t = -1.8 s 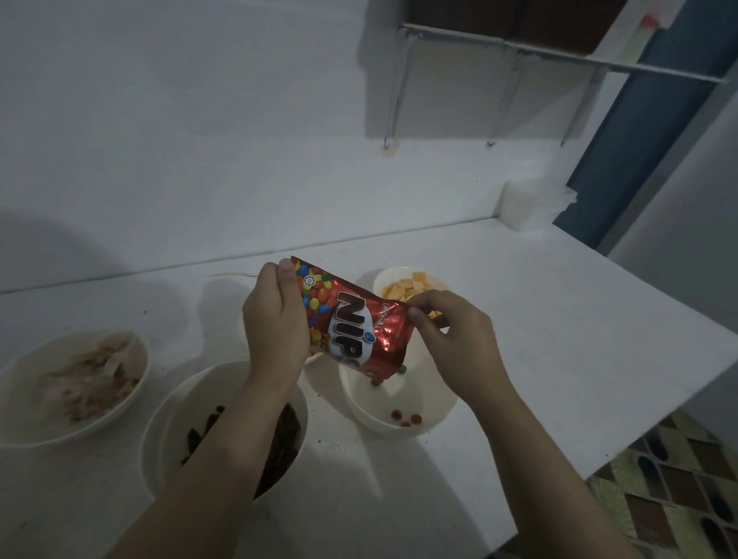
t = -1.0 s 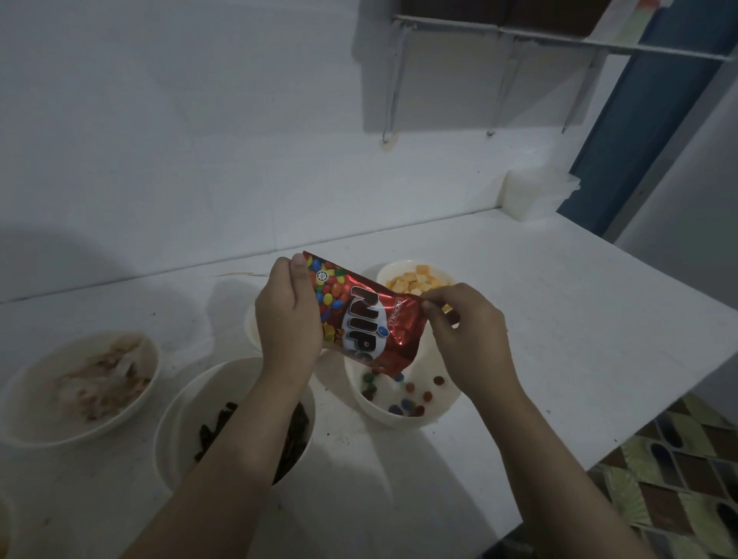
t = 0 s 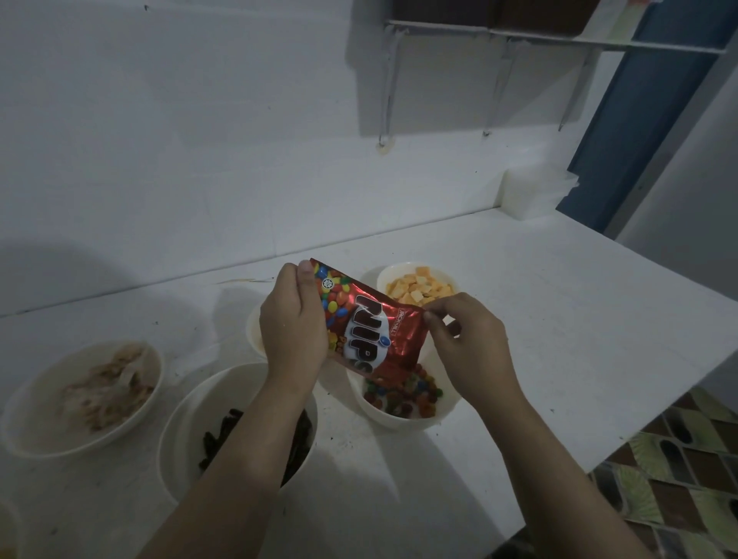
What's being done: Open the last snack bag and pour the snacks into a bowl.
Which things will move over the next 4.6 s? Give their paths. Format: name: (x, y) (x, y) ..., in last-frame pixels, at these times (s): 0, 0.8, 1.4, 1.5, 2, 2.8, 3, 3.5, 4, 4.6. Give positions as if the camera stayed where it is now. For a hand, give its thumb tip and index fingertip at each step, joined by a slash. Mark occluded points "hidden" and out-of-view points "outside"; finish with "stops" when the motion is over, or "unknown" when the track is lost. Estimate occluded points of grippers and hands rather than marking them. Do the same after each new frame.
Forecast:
red Nips candy bag: (366, 326) (371, 323) (370, 325) (372, 322) (374, 327) (401, 317) (417, 322) (415, 324) (438, 329) (418, 319)
left hand: (302, 261)/(312, 280) (308, 258)/(317, 279) (318, 261)/(321, 280) (321, 262)/(321, 281) (326, 264)/(324, 281) (376, 288)/(369, 280) (394, 286)/(394, 279) (402, 285)/(397, 267) (425, 294)/(417, 283) (411, 278)/(404, 255)
right hand: (431, 311)/(423, 310) (434, 308)/(428, 304) (430, 309)/(422, 306) (427, 307)/(418, 303) (418, 311)/(414, 313) (451, 313)/(431, 309) (471, 303)/(463, 277) (460, 305)/(456, 273) (474, 298)/(458, 286) (442, 282)/(432, 279)

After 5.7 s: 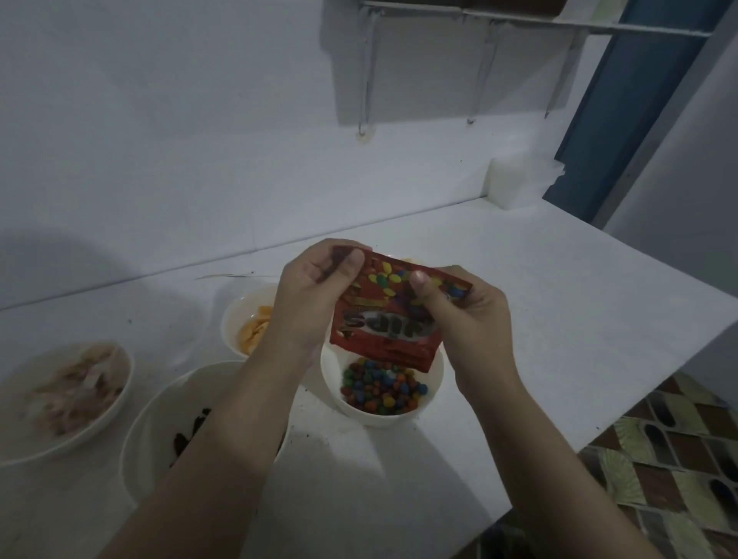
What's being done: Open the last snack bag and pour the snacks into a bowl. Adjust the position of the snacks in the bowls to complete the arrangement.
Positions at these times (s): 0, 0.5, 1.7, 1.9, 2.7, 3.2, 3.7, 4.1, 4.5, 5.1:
red Nips candy bag: (391, 309) (455, 278) outside outside outside outside hidden hidden hidden hidden
left hand: (360, 255)/(368, 254) (393, 241)/(403, 243) (735, 518)/outside (661, 530)/(671, 532) (610, 540)/(617, 540) outside (727, 350)/outside (336, 426)/(368, 417) outside outside
right hand: (414, 274)/(412, 277) (495, 327)/(496, 320) outside outside outside outside outside (475, 361)/(466, 411) outside outside

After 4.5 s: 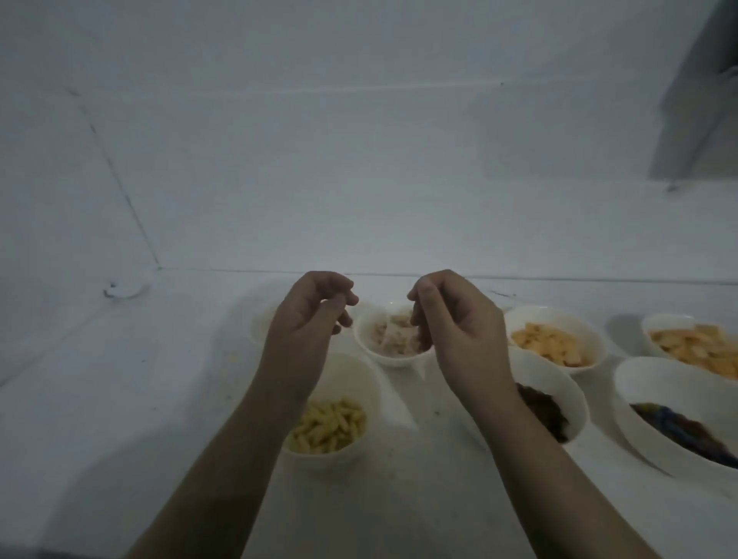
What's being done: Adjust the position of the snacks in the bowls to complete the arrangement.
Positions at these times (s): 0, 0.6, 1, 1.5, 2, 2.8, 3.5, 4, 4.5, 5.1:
small bowl of gold wrapped candies: (263, 326) (263, 326) (263, 326) (292, 317) (312, 280) stops
small bowl of pale wrapped snacks: (393, 334) (393, 334) (393, 334) (393, 334) (404, 336) (400, 293) stops
left hand: (336, 299)/(353, 292) (269, 322)/(269, 321) (263, 333)/(250, 345) (284, 336)/(284, 341) (304, 297)/(306, 300) (301, 293)/(304, 297) (300, 284)/(300, 287) (404, 310)/(408, 300) (613, 333)/(623, 331) (590, 340)/(589, 342)
right hand: (427, 285)/(413, 306) (353, 302)/(337, 302) (364, 331)/(349, 327) (373, 330)/(357, 327) (409, 345)/(437, 337) (396, 307)/(420, 301) (406, 317)/(410, 308) (475, 322)/(461, 317) (685, 316)/(665, 314) outside

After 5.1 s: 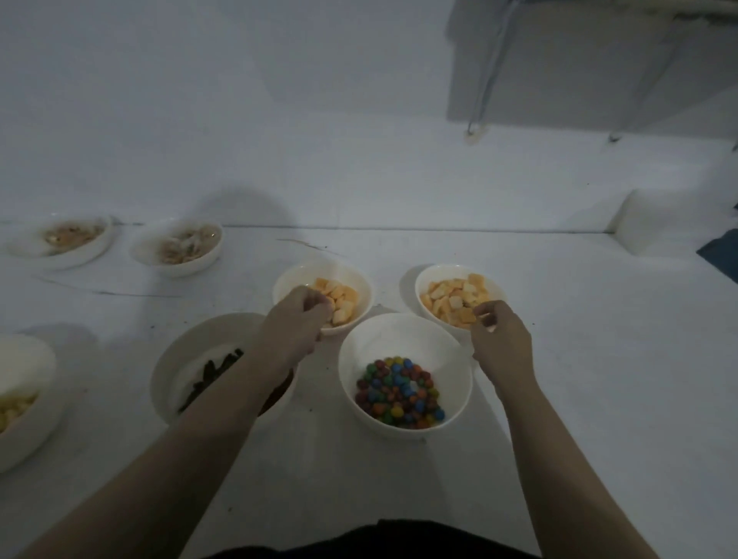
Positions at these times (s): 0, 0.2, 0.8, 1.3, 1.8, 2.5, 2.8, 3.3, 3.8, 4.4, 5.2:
white bowl of colorful candies: (405, 375) (405, 375) (405, 375) (405, 375) (405, 375) (405, 375) (407, 367) (388, 349) (371, 308) stops
white bowl of dark snacks: (221, 371) (221, 371) (221, 371) (221, 371) (221, 371) (221, 371) (226, 372) (223, 336) (215, 307) (191, 313) (207, 307)
white bowl of yellow puffs: (21, 398) (21, 398) (21, 398) (21, 398) (21, 398) (21, 398) (21, 398) (21, 398) (21, 398) outside (53, 314)
small bowl of round orange crackers: (326, 295) (324, 295) (312, 268) (297, 245) stops
small bowl of square orange crackers: (459, 297) (460, 298) (422, 269) (406, 248) stops
left hand: (325, 303)/(328, 305) (340, 324)/(342, 316) (311, 292)/(323, 293) (297, 262)/(309, 261) (317, 265)/(319, 246) (291, 361)/(286, 354) (282, 409)/(280, 396) (258, 363)/(265, 361) (248, 334)/(258, 326) (66, 392)/(42, 374) (75, 333)/(94, 323)
right hand: (480, 322)/(473, 312) (463, 334)/(455, 322) (428, 297)/(424, 295) (409, 265)/(403, 263) (393, 259)/(389, 250) (362, 348)/(362, 337) (351, 382)/(348, 368) (336, 366)/(330, 360) (334, 327)/(327, 325) (188, 334)/(171, 333) (170, 331)/(173, 331)

